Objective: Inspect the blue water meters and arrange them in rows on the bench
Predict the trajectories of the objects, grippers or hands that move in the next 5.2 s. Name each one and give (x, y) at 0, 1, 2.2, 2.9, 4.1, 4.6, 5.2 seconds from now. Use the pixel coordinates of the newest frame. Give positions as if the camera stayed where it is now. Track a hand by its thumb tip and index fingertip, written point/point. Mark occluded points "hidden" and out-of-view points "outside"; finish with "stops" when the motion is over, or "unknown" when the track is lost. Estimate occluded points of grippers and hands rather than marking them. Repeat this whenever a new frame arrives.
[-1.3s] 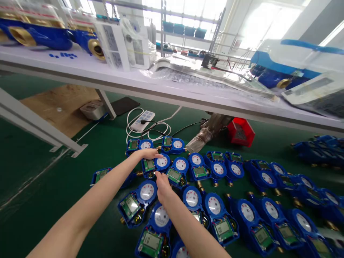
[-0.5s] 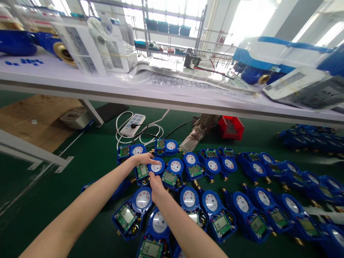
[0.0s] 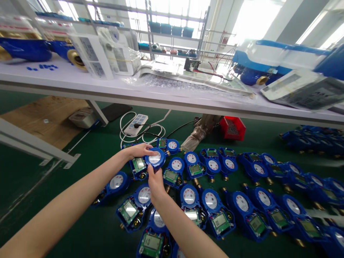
blue water meter: (147, 161) outside outside outside outside outside outside
left hand: (158, 154)/(157, 154) outside outside outside outside outside outside
right hand: (152, 163)/(155, 162) outside outside outside outside outside outside

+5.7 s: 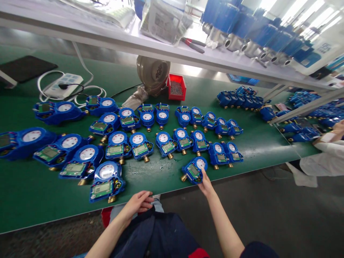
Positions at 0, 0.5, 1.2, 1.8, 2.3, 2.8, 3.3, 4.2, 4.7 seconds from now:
blue water meter: (59, 148) (59, 148) (59, 148) (59, 148) (59, 148) (59, 148) (59, 147) (65, 132) (74, 123)
left hand: (151, 190)/(153, 194) (149, 191)/(152, 194) (142, 194)/(146, 196) (100, 186)/(114, 185) outside/(1, 162) (49, 135)/(55, 136) (44, 141)/(53, 146) (67, 139)/(43, 140) (70, 127)/(53, 123)
right hand: (202, 169)/(198, 167) (203, 169)/(198, 167) (190, 192)/(189, 195) (161, 182)/(163, 186) (142, 169)/(143, 174) (141, 163)/(141, 170) stops

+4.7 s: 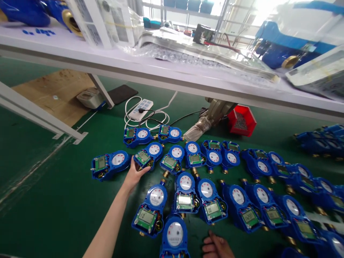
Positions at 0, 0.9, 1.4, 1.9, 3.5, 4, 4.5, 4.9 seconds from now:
blue water meter: (173, 158) (173, 158) (174, 159) (174, 158) outside outside outside outside
blue water meter: (151, 209) (151, 209) (151, 209) (151, 209) (151, 209) (152, 209) (160, 185) (168, 165)
left hand: (149, 165)/(135, 154) (155, 164)/(159, 166) (166, 156)/(171, 159) (166, 157)/(169, 157) outside (147, 212)/(149, 208) (159, 182)/(160, 184) (164, 163)/(166, 167)
right hand: (208, 229)/(205, 241) (205, 209)/(199, 212) unknown

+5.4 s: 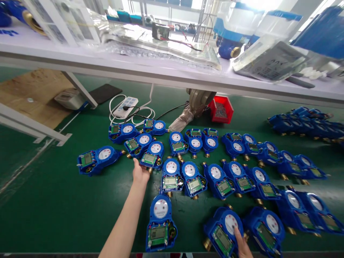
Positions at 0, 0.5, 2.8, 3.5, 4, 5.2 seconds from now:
blue water meter: (225, 231) hidden (227, 236) (228, 238) (221, 233) (225, 234)
left hand: (136, 158)/(144, 157) (142, 179)/(142, 179) (177, 223)/(174, 215) (216, 220)/(218, 226) (196, 216)/(195, 216) (212, 220)/(214, 223)

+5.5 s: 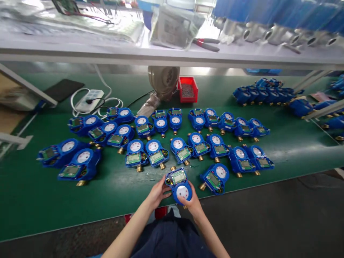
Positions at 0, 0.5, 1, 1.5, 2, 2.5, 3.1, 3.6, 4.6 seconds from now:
blue water meter: (180, 185) (181, 184) (179, 185) (180, 185) (186, 191) stops
blue water meter: (156, 153) (156, 153) (156, 153) (156, 152) (159, 151) (158, 156) (144, 198) (106, 182) (102, 170)
left hand: (166, 176)/(171, 179) (118, 162)/(123, 164) (147, 166)/(151, 165) (149, 157)/(153, 157) (155, 156)/(157, 157) (157, 162)/(159, 162) (134, 204)/(141, 200) (96, 189)/(104, 184) (85, 178)/(92, 177)
right hand: (180, 197)/(188, 181) (183, 190)/(189, 179) (185, 183)/(188, 176) (183, 183)/(183, 180) (190, 190)/(189, 186) stops

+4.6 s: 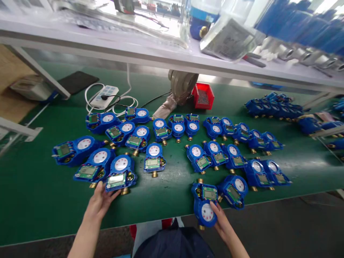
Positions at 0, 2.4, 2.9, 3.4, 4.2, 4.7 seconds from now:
blue water meter: (206, 203) hidden hidden (209, 205) (209, 206) (204, 176)
blue water meter: (199, 158) (44, 201) (47, 187) (61, 185) stops
blue water meter: (217, 153) (217, 153) (217, 153) (217, 153) (210, 155) (178, 199)
left hand: (103, 182)/(108, 181) (40, 184)/(52, 188) (58, 162)/(67, 166) unknown

